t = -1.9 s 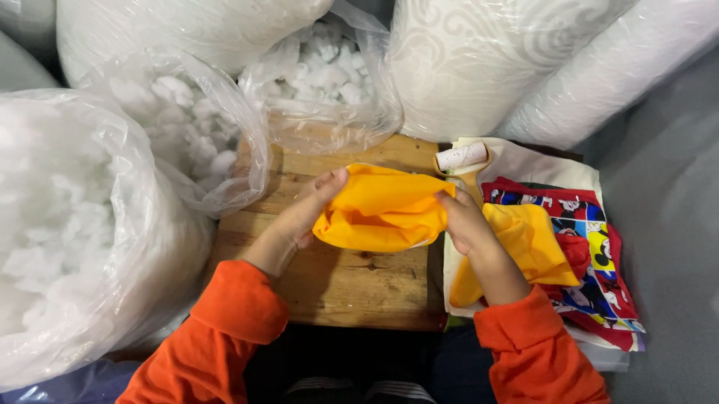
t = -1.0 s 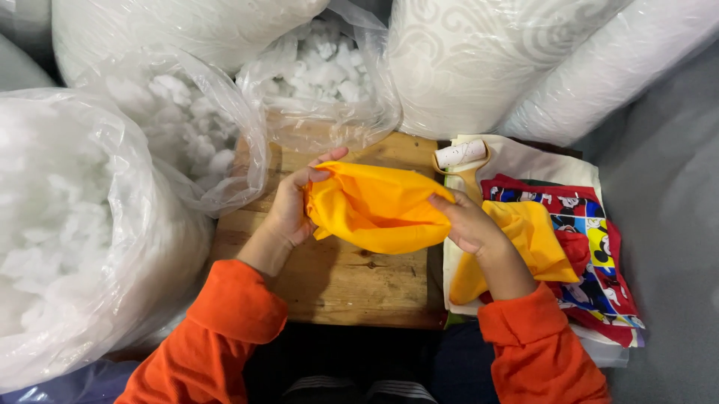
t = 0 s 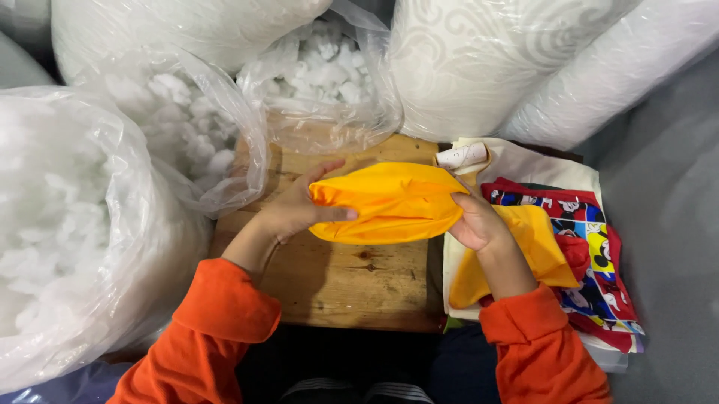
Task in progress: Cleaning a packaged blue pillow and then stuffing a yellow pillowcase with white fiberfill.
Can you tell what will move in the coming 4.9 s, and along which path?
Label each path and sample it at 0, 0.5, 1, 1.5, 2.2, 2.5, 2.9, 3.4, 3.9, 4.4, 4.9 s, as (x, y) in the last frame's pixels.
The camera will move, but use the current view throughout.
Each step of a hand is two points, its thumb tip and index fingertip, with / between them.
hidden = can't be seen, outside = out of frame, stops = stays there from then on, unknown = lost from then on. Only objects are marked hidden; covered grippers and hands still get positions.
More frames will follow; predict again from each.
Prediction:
yellow pillowcase: (388, 204) (382, 212) (378, 209) (379, 216) (375, 230) (376, 232) (369, 225) (375, 231) (367, 229) (369, 229) (372, 227)
left hand: (344, 216)/(339, 161) (321, 181)/(345, 152) (330, 207)/(325, 175) (334, 213)/(347, 202) (320, 249)/(343, 194) (324, 257)/(344, 199) (327, 243)/(343, 195) (326, 234)/(339, 203) (368, 224)/(369, 220) (352, 216)/(342, 192) (353, 233)/(352, 219)
right hand: (442, 187)/(434, 171) (434, 191)/(415, 172) (423, 219)/(429, 182) (412, 230)/(422, 196) (405, 243)/(411, 222) (419, 258)/(407, 229) (373, 227)/(369, 227) (388, 255)/(361, 231) (372, 245)/(374, 237) (379, 261)/(368, 228) (392, 260)/(372, 222)

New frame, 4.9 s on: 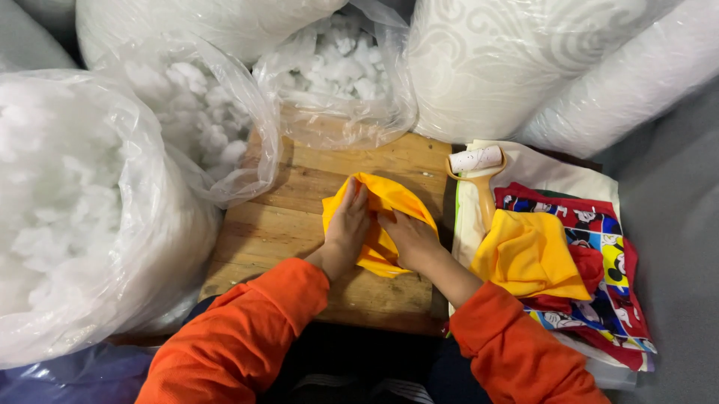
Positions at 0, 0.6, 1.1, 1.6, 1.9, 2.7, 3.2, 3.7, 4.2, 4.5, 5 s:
yellow pillowcase: (380, 224) (382, 224) (372, 216) (374, 215) (365, 218) (337, 215) (337, 215) (337, 215) (337, 215) (337, 215) (344, 217)
handful of white fiberfill: hidden hidden hidden hidden hidden hidden (29, 197) (144, 188) (356, 215) (343, 209) (350, 214)
left hand: (360, 230)/(360, 216) (339, 230)/(351, 212) (350, 230)/(350, 213) (347, 216)/(347, 207) (341, 225)/(344, 214) (34, 222)/outside (62, 216)/outside (154, 213)/(136, 152) (349, 227)/(358, 195) (336, 218)/(341, 206) (343, 232)/(346, 213)
right hand: (398, 260)/(379, 220) (387, 244)/(403, 239) (395, 243)/(389, 230) (398, 251)/(402, 248) (382, 246)/(377, 231) (77, 186)/(28, 128) (67, 205)/outside (133, 216)/(125, 179) (360, 224)/(357, 197) (348, 234)/(346, 215) (374, 237)/(360, 212)

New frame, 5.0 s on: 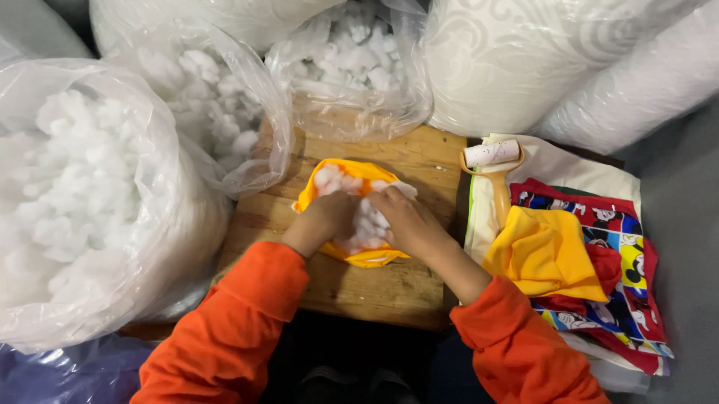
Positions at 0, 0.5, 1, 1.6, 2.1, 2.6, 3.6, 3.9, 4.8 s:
yellow pillowcase: (356, 213) (363, 218) (361, 215) (355, 210) (356, 224) (355, 229) (366, 204) (345, 213) (363, 199)
handful of white fiberfill: (361, 210) (358, 212) (359, 217) (361, 216) (365, 231) (366, 232) (376, 204) (357, 211) (371, 200)
left hand: (353, 228)/(356, 208) (312, 203)/(308, 202) (302, 201)/(296, 196) (344, 224)/(350, 227) (350, 227)/(345, 225) (326, 207)/(316, 178) (314, 193)/(319, 184) (313, 195)/(318, 184) (318, 193)/(313, 175)
right hand: (385, 234)/(371, 208) (338, 244)/(327, 226) (349, 243)/(346, 237) (356, 241)/(362, 236) (362, 242)/(384, 238) (422, 229)/(420, 210) (442, 201)/(424, 207) (424, 234)/(415, 214) (403, 236)/(391, 212)

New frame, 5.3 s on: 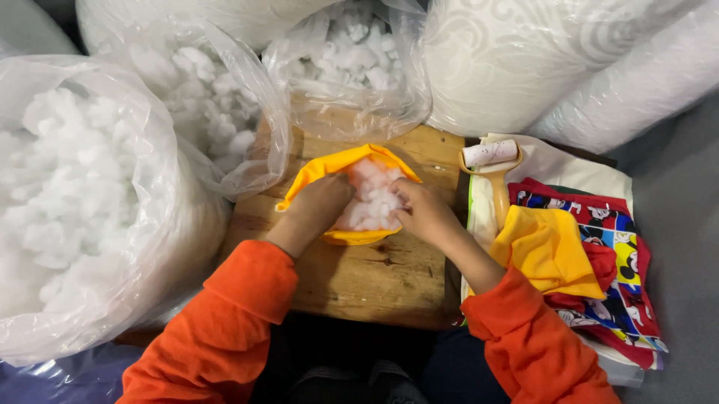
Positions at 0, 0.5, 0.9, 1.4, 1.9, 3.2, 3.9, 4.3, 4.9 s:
yellow pillowcase: (354, 195) (356, 200) (359, 195) (360, 195) (376, 207) (380, 187) (384, 185) (381, 184) (379, 202)
handful of white fiberfill: (370, 198) (362, 195) (367, 202) (349, 202) (361, 207) (388, 195) (384, 190) (382, 189) (380, 218)
left hand: (333, 203)/(344, 198) (343, 215)/(333, 210) (339, 210)/(334, 211) (334, 169)/(328, 150) (328, 180)/(333, 165) (341, 183)/(331, 175) (318, 170)/(311, 157) (318, 185)/(321, 172) (370, 197)/(377, 189)
right hand: (393, 217)/(387, 192) (344, 229)/(359, 225) (364, 229)/(386, 218) (354, 240)/(349, 180) (369, 233)/(364, 212) (429, 188)/(426, 185) (454, 173)/(438, 170) (429, 187)/(431, 172) (384, 236)/(381, 223)

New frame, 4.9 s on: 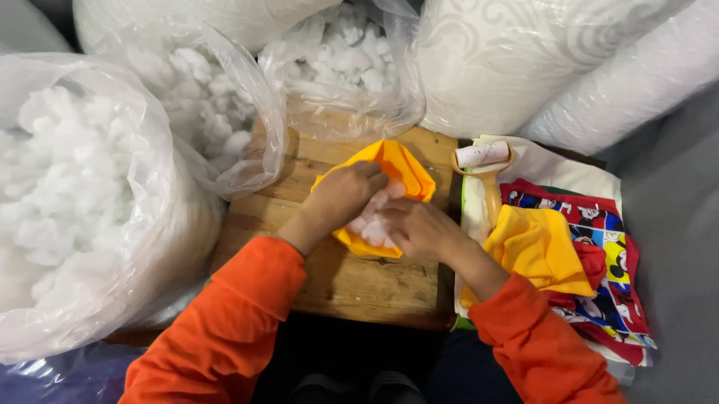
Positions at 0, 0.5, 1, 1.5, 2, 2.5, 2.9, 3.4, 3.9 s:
yellow pillowcase: (376, 200) (379, 201) (388, 213) (386, 228) (391, 228) (385, 220) (384, 213) (380, 213) (371, 199)
handful of white fiberfill: (376, 215) (377, 211) (384, 217) (384, 234) (392, 235) (389, 215) (383, 214) (381, 214) (366, 204)
left hand: (367, 196)/(374, 187) (354, 213)/(343, 212) (366, 173)/(345, 160) (356, 197)/(360, 187) (356, 197)/(355, 190) (322, 197)/(322, 186) (340, 181)/(339, 168) (373, 207)/(377, 193) (363, 225)/(348, 222)
right hand: (381, 234)/(378, 221) (375, 229)/(411, 226) (435, 174)/(449, 150) (424, 219)/(414, 210) (424, 208)/(436, 190) (436, 218)/(446, 203) (439, 208)/(444, 179) (398, 220)/(394, 220) (358, 258)/(375, 221)

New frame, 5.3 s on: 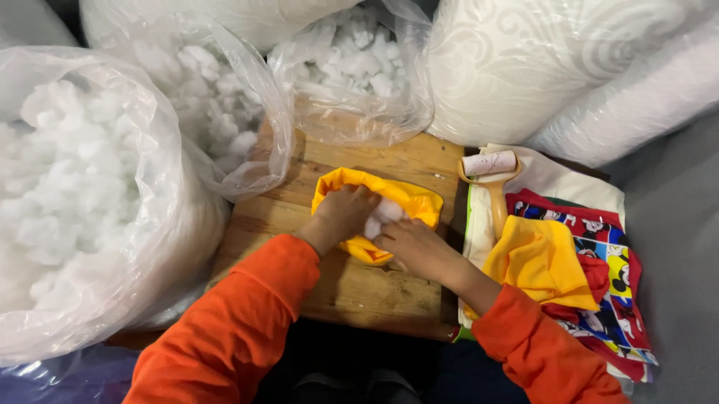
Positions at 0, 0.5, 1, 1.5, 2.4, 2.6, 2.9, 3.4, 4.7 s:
yellow pillowcase: (377, 213) (378, 228) (375, 226) (380, 220) (378, 211) (374, 214) (379, 214) (379, 203) (376, 210)
handful of white fiberfill: (382, 217) (372, 224) (377, 236) (369, 225) (378, 215) (386, 213) (374, 220) (385, 198) (370, 206)
left hand: (361, 224)/(373, 198) (356, 218)/(352, 218) (365, 239)/(358, 229) (349, 222)/(347, 219) (350, 212)/(347, 219) (340, 215)/(339, 222) (348, 209)/(351, 215) (362, 212)/(368, 187) (364, 246)/(366, 221)
right hand: (383, 264)/(375, 244) (384, 245)/(384, 233) (384, 253)/(381, 224) (374, 241)/(375, 228) (379, 266)/(389, 230) (377, 252)/(400, 228) (371, 250)/(378, 222) (369, 256)/(374, 226) (376, 225)/(376, 219)

